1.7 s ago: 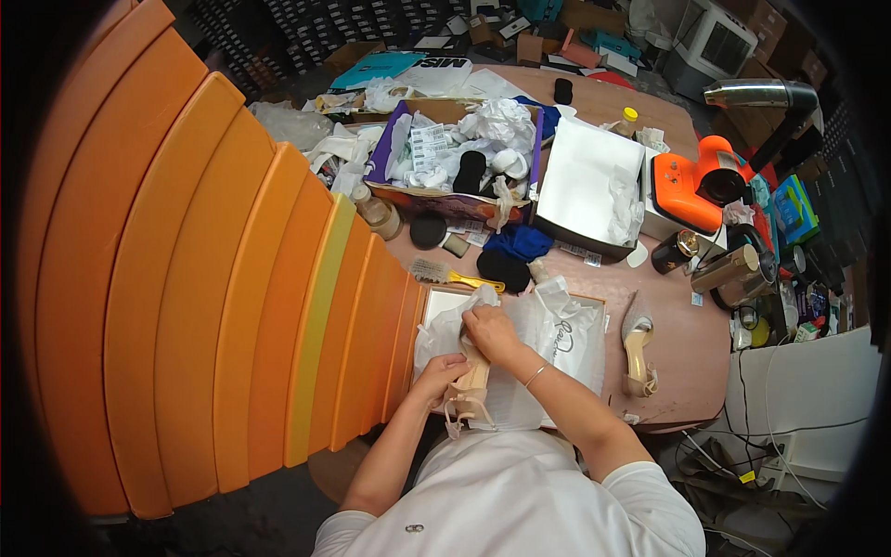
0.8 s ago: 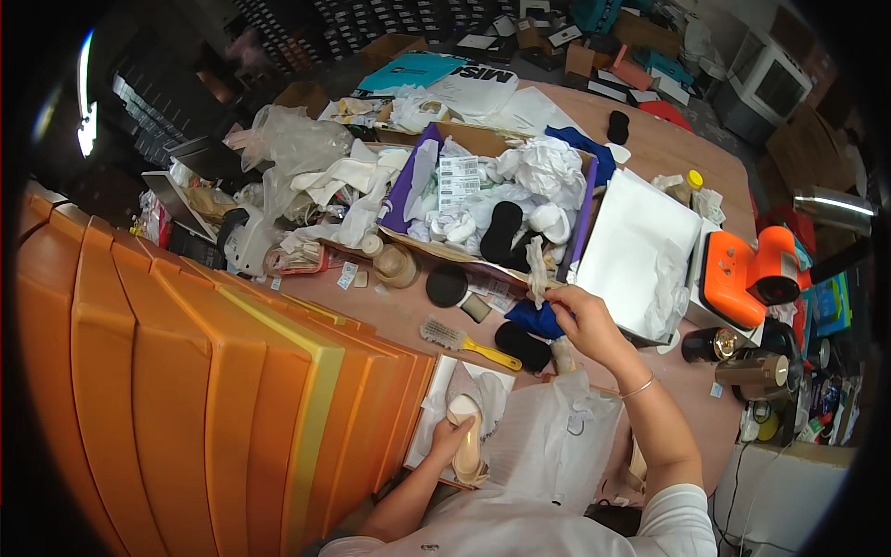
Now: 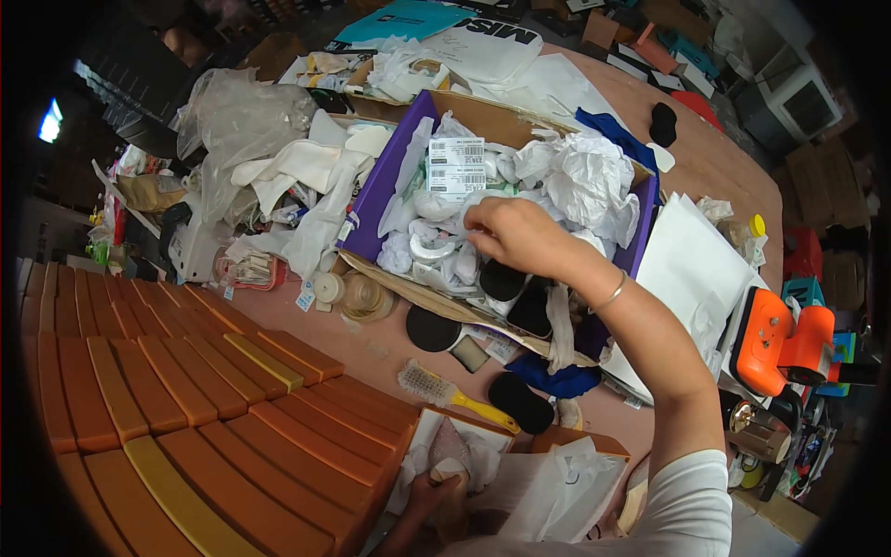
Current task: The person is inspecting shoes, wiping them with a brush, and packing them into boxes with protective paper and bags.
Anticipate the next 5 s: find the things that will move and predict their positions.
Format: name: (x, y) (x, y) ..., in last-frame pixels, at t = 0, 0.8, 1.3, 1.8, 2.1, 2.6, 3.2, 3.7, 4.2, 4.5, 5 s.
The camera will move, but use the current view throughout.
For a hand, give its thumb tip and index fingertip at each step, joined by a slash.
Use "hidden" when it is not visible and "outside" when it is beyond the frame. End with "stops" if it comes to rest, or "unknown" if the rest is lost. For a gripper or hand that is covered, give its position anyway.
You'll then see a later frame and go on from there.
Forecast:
glittery pointed shoe with beige sole: (448, 473) (440, 491) (491, 540) (505, 543) (510, 542) (516, 542) (497, 521) (444, 451) (443, 464) (505, 550) outside
glittery pointed shoe with beige sole: (635, 494) (635, 494) (635, 494) (635, 494) (635, 494) (635, 494) (635, 494) (634, 472) (643, 480) (602, 542) (573, 532)
white foam toe insert: (473, 209) (492, 508) (497, 520) (506, 526) (504, 531) (519, 521) hidden hidden hidden hidden hidden
left hand: (456, 479)/(453, 472) (441, 491)/(452, 476) (483, 536)/(501, 518) (483, 536)/(517, 529) (497, 535)/(523, 520) (506, 540)/(530, 519) (486, 514)/(507, 512) (425, 465)/(414, 447) (455, 503)/(440, 472) outside/(511, 555) outside
right hand: (476, 240)/(470, 223) (498, 518)/(498, 499) (501, 518)/(509, 508) (555, 460)/(570, 446) (518, 552)/(524, 547) (516, 551)/(518, 551) (566, 538)/(609, 501) (609, 510)/(642, 486) (619, 515)/(642, 492) outside outside

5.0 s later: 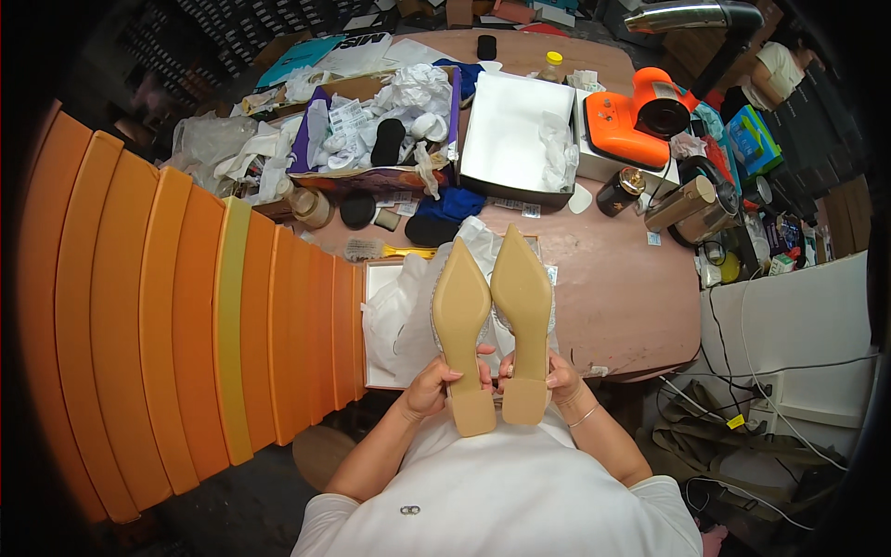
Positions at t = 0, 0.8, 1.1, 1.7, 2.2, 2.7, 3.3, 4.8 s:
glittery pointed shoe with beige sole: (464, 334) (421, 370) (417, 354) (417, 354) (407, 325) (424, 317) (401, 325) (397, 340)
glittery pointed shoe with beige sole: (525, 320) (486, 322) stops
small stained wiping rag: (426, 168) (426, 168) (426, 168) (426, 168) (426, 168) (450, 276) (396, 257) (347, 158)
left hand: (457, 372)/(487, 350) (404, 321)/(447, 318) (390, 322)/(421, 318) (392, 321)/(417, 322) (378, 296)/(407, 290) (388, 284)/(420, 267) (367, 287)/(401, 276) (364, 315)/(398, 302)
right hand: (548, 383)/(506, 356) (433, 304)/(432, 272) (485, 278)/(490, 256) (485, 240)/(487, 229) (430, 178)/(435, 173) (460, 258)/(442, 252) (386, 248)/(379, 243) (334, 157)/(341, 144)

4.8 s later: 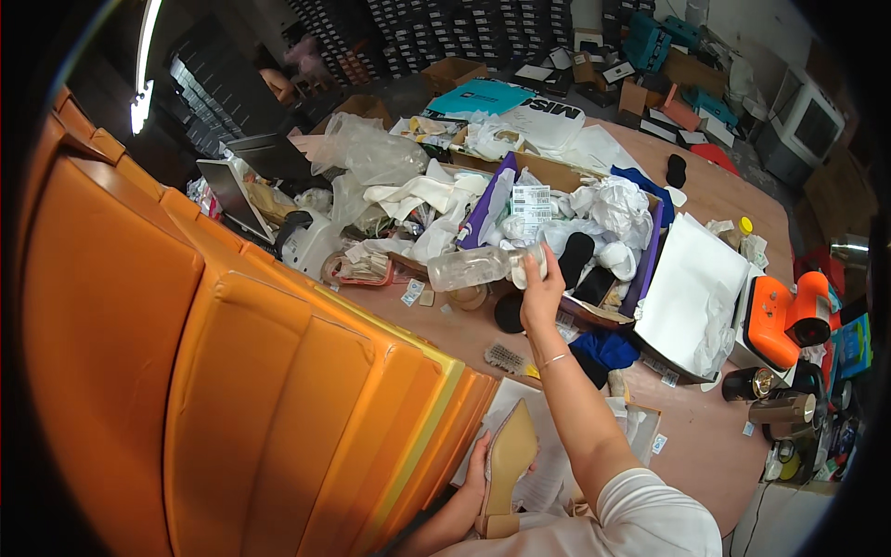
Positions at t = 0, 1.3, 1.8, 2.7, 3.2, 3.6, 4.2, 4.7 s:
glittery pointed shoe with beige sole: (508, 464) (572, 516) (552, 499) (553, 513) (537, 510) (528, 502) (542, 447) (542, 447)
glittery pointed shoe with beige sole: (596, 477) (596, 477) (596, 477) (596, 477) (596, 477) (596, 477) (596, 477) (580, 467)
small stained wiping rag: (533, 262) (608, 496) (601, 485) (594, 510) (584, 492) (539, 521) (631, 489) (659, 498)
left hand: (488, 432)/(524, 428) (566, 484)/(595, 486) (546, 466)/(580, 467) (543, 481)/(585, 484) (528, 476)/(569, 474) (518, 472)/(551, 474) (575, 468)/(576, 442) (586, 488)/(586, 470)
right hand: (523, 260)/(533, 245) (591, 496)/(600, 497) (551, 521)/(559, 524) (586, 502)/(590, 504) (565, 494)/(570, 495) (540, 524)/(544, 524) (649, 474)/(645, 471) (673, 482)/(669, 480)

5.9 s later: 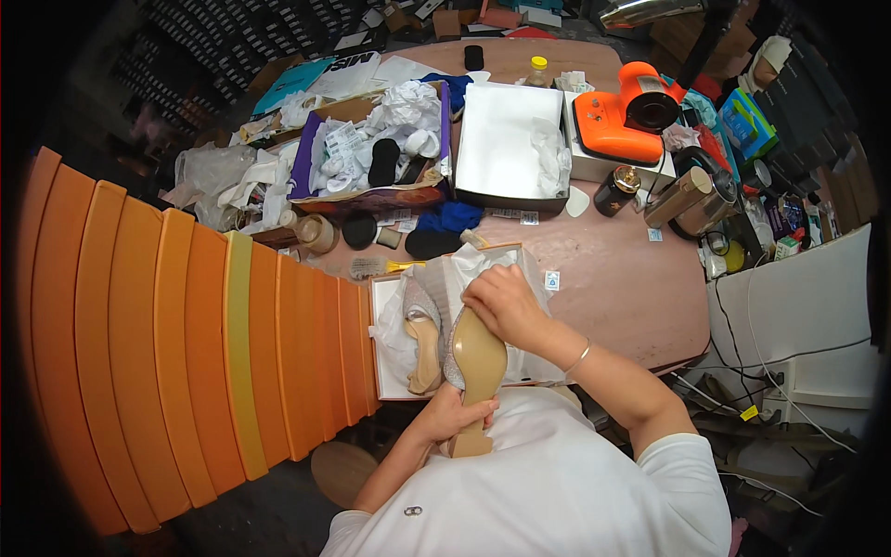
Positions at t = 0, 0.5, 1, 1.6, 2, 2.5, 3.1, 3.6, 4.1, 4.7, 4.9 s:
glittery pointed shoe with beige sole: (476, 373) (474, 369) (470, 375) (446, 352) (409, 360) (404, 344) (407, 343) (409, 341) (393, 348) (409, 360) (442, 356)
small stained wiping rag: (466, 305) (492, 322) (476, 333) (463, 268) (402, 245) hidden hidden hidden hidden (392, 284) (430, 344)
clear plastic bottle with white cap: (299, 226) (299, 226) (299, 226) (299, 226) (299, 226) (297, 226) (320, 220) (333, 211) (328, 205) (329, 223) (329, 223)
left hand: (496, 403)/(494, 394) (492, 409)/(490, 400) (490, 405)/(486, 393) (479, 393)/(477, 384) (385, 366)/(422, 346) (388, 357)/(427, 342) (392, 354)/(430, 340) (389, 349)/(428, 336) (363, 343)/(405, 321) (374, 345)/(417, 328) (411, 333)/(450, 320)
right hand: (466, 328)/(470, 323) (498, 357)/(496, 352) (462, 338)/(463, 334) (462, 257)/(462, 260) (386, 237)/(384, 234) (292, 228)/(287, 222) (324, 228)/(309, 214) (339, 212)/(325, 190) (346, 195)/(338, 173) (384, 275)/(382, 266) (434, 338)/(429, 330)

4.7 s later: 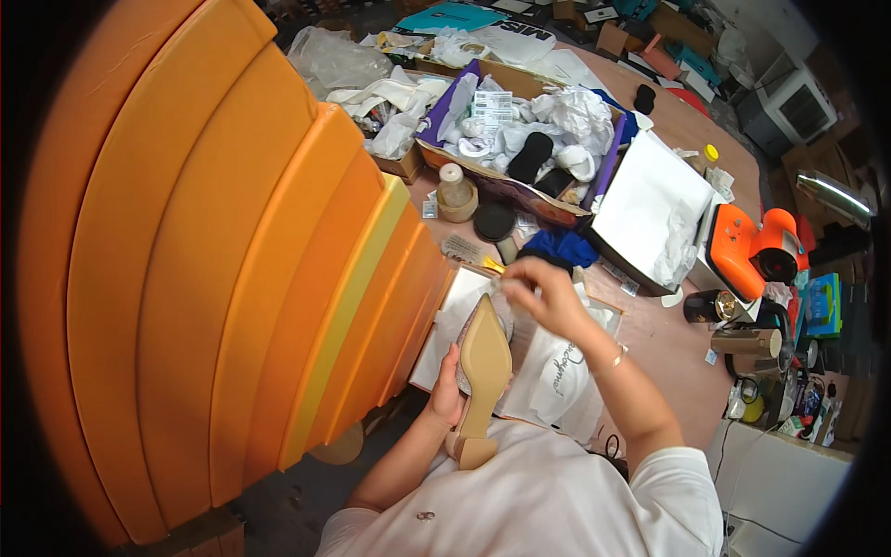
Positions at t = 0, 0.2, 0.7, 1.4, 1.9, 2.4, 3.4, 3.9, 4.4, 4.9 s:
glittery pointed shoe with beige sole: (493, 332) (493, 332) (493, 332) (493, 332) (493, 332) (493, 332) (493, 332) (486, 338) (653, 398) (625, 402)
glittery pointed shoe with beige sole: (482, 379) (516, 391) (532, 403) (529, 402) (522, 406) (503, 364) (611, 374) (558, 364) stops
small stained wiping rag: (501, 295) (509, 373) (522, 391) (536, 358) (540, 346) (515, 419) (660, 305) stops
left hand: (448, 343)/(495, 344) (497, 355)/(534, 356) (521, 370)/(552, 373) (517, 370)/(551, 378) (501, 361)/(543, 367) (469, 333)/(510, 330) (489, 343)/(491, 329) (479, 363)/(479, 354) (548, 400)/(554, 383) (549, 429)/(554, 412)
right hand: (503, 286)/(503, 274) (527, 379)/(528, 371) (555, 405)/(560, 403) (565, 390)/(568, 389) (566, 348)/(570, 346) (526, 457)/(529, 452) (592, 416)/(587, 407) (514, 421)/(517, 407) (637, 410)/(629, 396) (634, 429)/(632, 420)

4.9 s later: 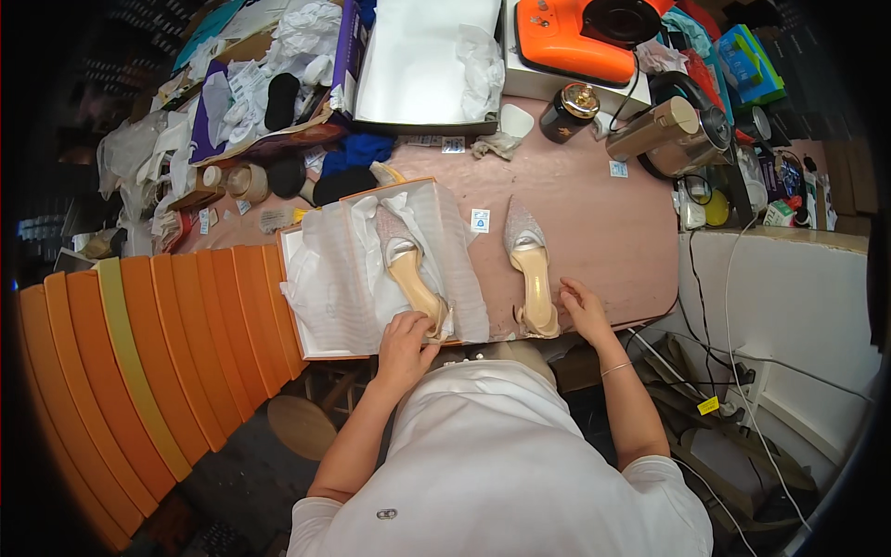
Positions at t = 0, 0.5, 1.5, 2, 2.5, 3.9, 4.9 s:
glittery pointed shoe with beige sole: (530, 267) (530, 267) (481, 291) (547, 242) stops
glittery pointed shoe with beige sole: (409, 272) (409, 272) (404, 300) (336, 299) (510, 282) (417, 322) (446, 359)
white dust bag with black logo: (394, 285) (394, 285) (394, 285) (394, 285) (409, 264) (364, 322) (426, 359)
left hand: (438, 342)/(430, 323) (407, 314)/(410, 307) (404, 346)/(402, 317) (351, 336)/(352, 319) (391, 228)/(388, 209) (336, 319)/(333, 304) (400, 414)/(415, 415)
right hand: (560, 292)/(558, 281) (537, 345)/(557, 297) (487, 333)/(486, 308) (547, 267)/(555, 253) (516, 352)/(512, 281) (460, 358)/(421, 325) (437, 390)/(430, 353)

